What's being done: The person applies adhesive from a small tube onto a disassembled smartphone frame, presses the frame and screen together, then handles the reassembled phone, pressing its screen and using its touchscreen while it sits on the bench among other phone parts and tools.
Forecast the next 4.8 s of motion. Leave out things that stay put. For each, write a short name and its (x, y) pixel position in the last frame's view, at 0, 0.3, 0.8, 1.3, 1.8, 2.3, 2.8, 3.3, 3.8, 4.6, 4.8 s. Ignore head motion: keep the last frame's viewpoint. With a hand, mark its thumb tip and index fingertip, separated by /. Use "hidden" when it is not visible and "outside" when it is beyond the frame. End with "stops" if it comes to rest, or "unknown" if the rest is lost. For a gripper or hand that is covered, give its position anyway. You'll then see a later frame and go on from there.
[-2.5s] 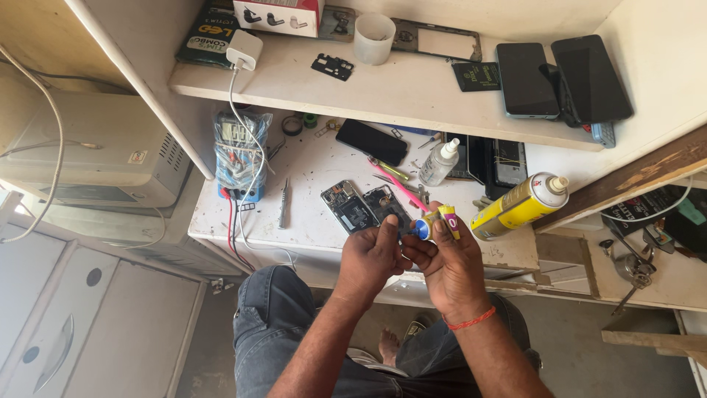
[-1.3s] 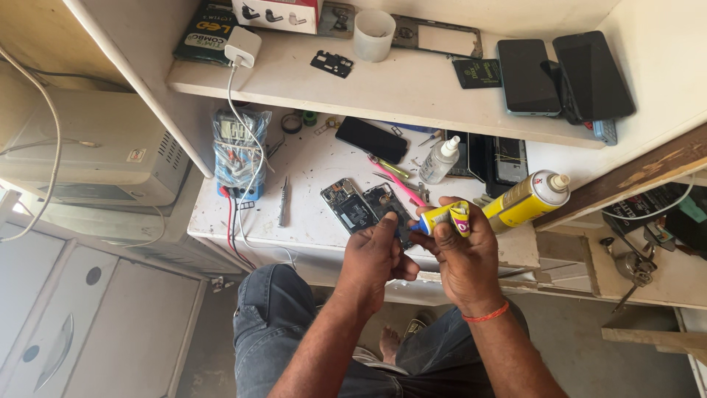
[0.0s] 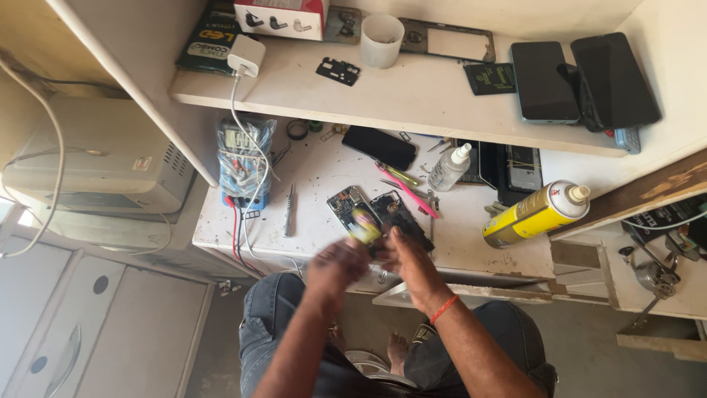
small yellow glue tube with blue cap: (363, 227) (311, 175) (297, 170) stops
phone back cover frame: (400, 219) (400, 219) (400, 219) (400, 219) (400, 219) (417, 224) (417, 232) (414, 232) (407, 233) (344, 217) (344, 215)
left hand: (352, 238)/(357, 242) (314, 185)/(308, 181) (356, 224)/(348, 221) (387, 263)/(386, 261) (392, 262)/(390, 264) (395, 248)/(399, 252) (395, 257)/(403, 263) (398, 268)/(406, 275) (347, 223)/(352, 224) (320, 217)/(313, 211) (330, 210)/(321, 196)
right hand: (396, 235)/(384, 230) (424, 255)/(426, 247) (450, 266)/(443, 268) (447, 273)/(441, 270) (442, 259)/(433, 263) (442, 241)/(428, 245) (447, 240)/(409, 237) (442, 245)/(406, 234) (437, 255)/(411, 238) (365, 254)/(371, 215) (366, 254)/(372, 216)

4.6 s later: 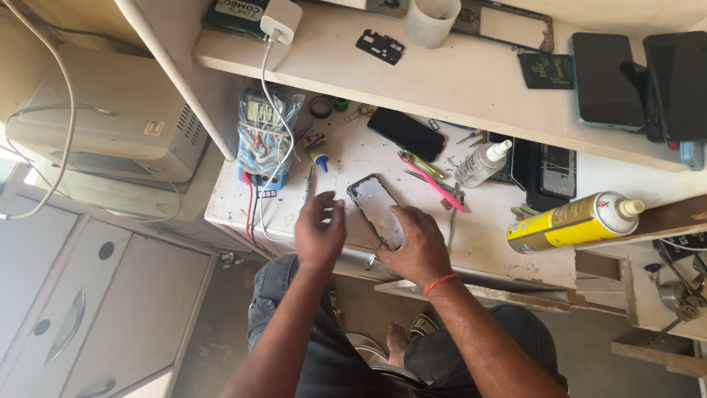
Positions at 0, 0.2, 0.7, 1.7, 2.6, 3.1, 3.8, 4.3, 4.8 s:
phone back cover frame: (379, 211) (377, 208) (379, 209) (382, 204) (379, 213) (380, 193) (379, 196) (377, 198) (373, 190)
left hand: (339, 203)/(331, 195) (349, 196)/(340, 181) (352, 200)/(348, 186) (356, 200)/(349, 170) (360, 209)/(356, 185) (366, 211)/(355, 179) (361, 207)/(353, 176) (369, 205)/(353, 175) (369, 208)/(353, 176)
right hand: (384, 246)/(394, 206) (384, 245)/(394, 207) (384, 247)/(391, 216) (374, 260)/(382, 222) (381, 249)/(378, 187) (352, 259)/(372, 204) (348, 217)/(366, 174) (403, 181)/(383, 208) (376, 179)/(376, 189)

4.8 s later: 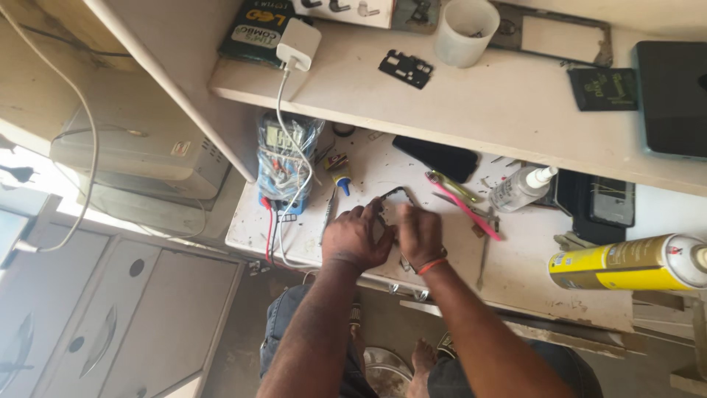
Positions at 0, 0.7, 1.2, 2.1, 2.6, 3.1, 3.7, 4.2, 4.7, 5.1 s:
phone back cover frame: (395, 216) (392, 210) (395, 211) (410, 226) (419, 238) (417, 235) (417, 233) (416, 234) (416, 232) (417, 243)
left hand: (392, 232)/(375, 197) (390, 235)/(376, 197) (391, 228)/(374, 209) (389, 230)/(379, 228) (386, 232)/(381, 208) stops
right hand: (398, 203)/(399, 212) (385, 236)/(400, 198) (393, 252)/(403, 212) (426, 291)/(419, 244) (432, 265)/(445, 224) (422, 270)/(443, 225) (423, 269)/(438, 225) (423, 273)/(440, 228) (426, 270)/(433, 235) (428, 267)/(399, 214)

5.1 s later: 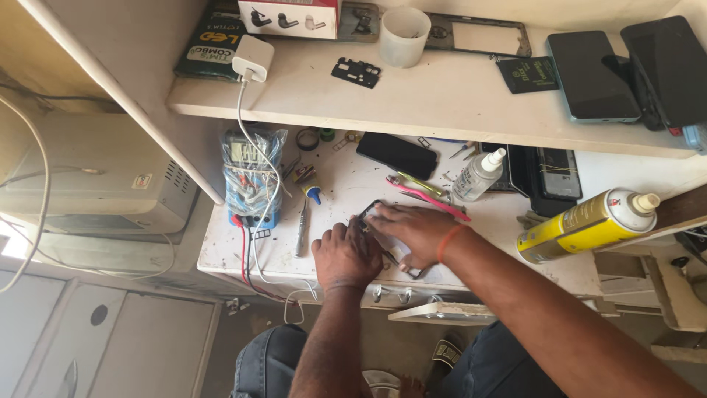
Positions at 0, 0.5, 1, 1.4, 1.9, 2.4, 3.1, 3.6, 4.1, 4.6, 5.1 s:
phone back cover frame: (392, 243) (389, 232) (386, 220) (380, 219) (375, 208) (375, 214) (372, 209) (380, 214) (378, 215) (375, 215) (369, 214)
right hand: (406, 265)/(371, 217) (379, 233)/(371, 223) (374, 303)/(387, 239) (373, 242)/(381, 220) (357, 260)/(364, 214) (363, 239)/(373, 223) (362, 226)/(366, 223) (374, 241)/(376, 215) (374, 238)/(378, 227) (375, 239)/(377, 227) (371, 234)/(371, 214)

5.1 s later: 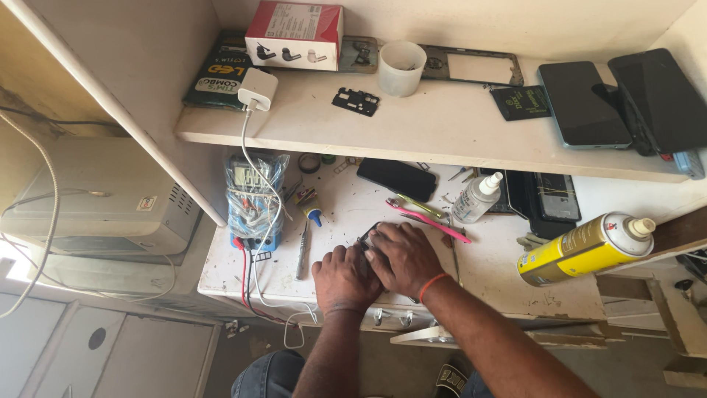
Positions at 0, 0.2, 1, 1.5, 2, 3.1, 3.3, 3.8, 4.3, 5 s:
phone back cover frame: (370, 237) (369, 238) (385, 259) (397, 260) (397, 263) hidden hidden hidden hidden hidden
disassembled smartphone body: hidden hidden hidden hidden (395, 259) (404, 274) (404, 274) (404, 274) (404, 274) (397, 277)
right hand: (372, 257)/(372, 237) (374, 253)/(373, 235) (397, 234)/(395, 232) (412, 277)/(425, 254) (417, 279)/(425, 273) (380, 227)/(378, 228) (379, 229)/(378, 229) (384, 212)/(381, 212) (386, 231)/(388, 228) (395, 247)/(377, 236)

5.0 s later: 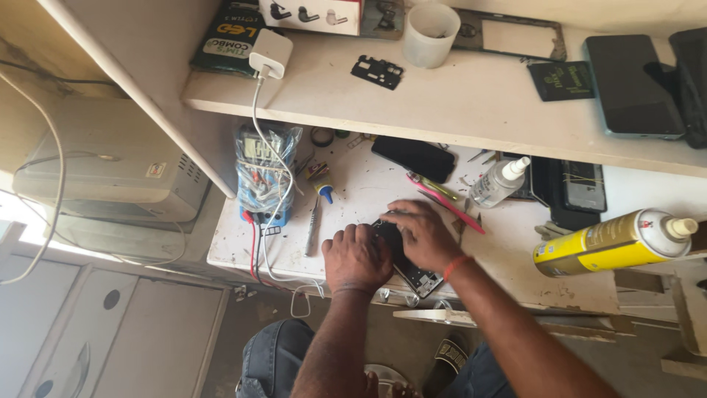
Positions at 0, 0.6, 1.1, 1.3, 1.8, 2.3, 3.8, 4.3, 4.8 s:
disassembled smartphone body: (407, 259) (395, 238) (406, 251) stops
pink toothbrush: (447, 205) (447, 205) (447, 205) (447, 205) (416, 188) (460, 170) (385, 195) stops
thin metal pry tool: (461, 230) (461, 230) (461, 230) (461, 230) (461, 230) (461, 230) (429, 204) (405, 195) (408, 199)
metal tweezers: (429, 196) (429, 196) (429, 196) (429, 196) (429, 196) (451, 189) (401, 196) stops
left hand: (383, 241)/(369, 237) (380, 239)/(372, 227) (380, 239)/(370, 228) (380, 240)/(371, 230) (381, 242)/(371, 231) (381, 241)/(370, 229) (381, 242)/(371, 228) (380, 242)/(371, 228) (378, 240)/(368, 223)
right hand: (406, 228)/(388, 216) (405, 256)/(411, 222) (417, 244)/(417, 217) (450, 223)/(456, 199) (434, 200)/(438, 192) (449, 182)/(450, 179) (439, 221)/(446, 223) (413, 206)/(416, 186) (407, 276)/(432, 244)

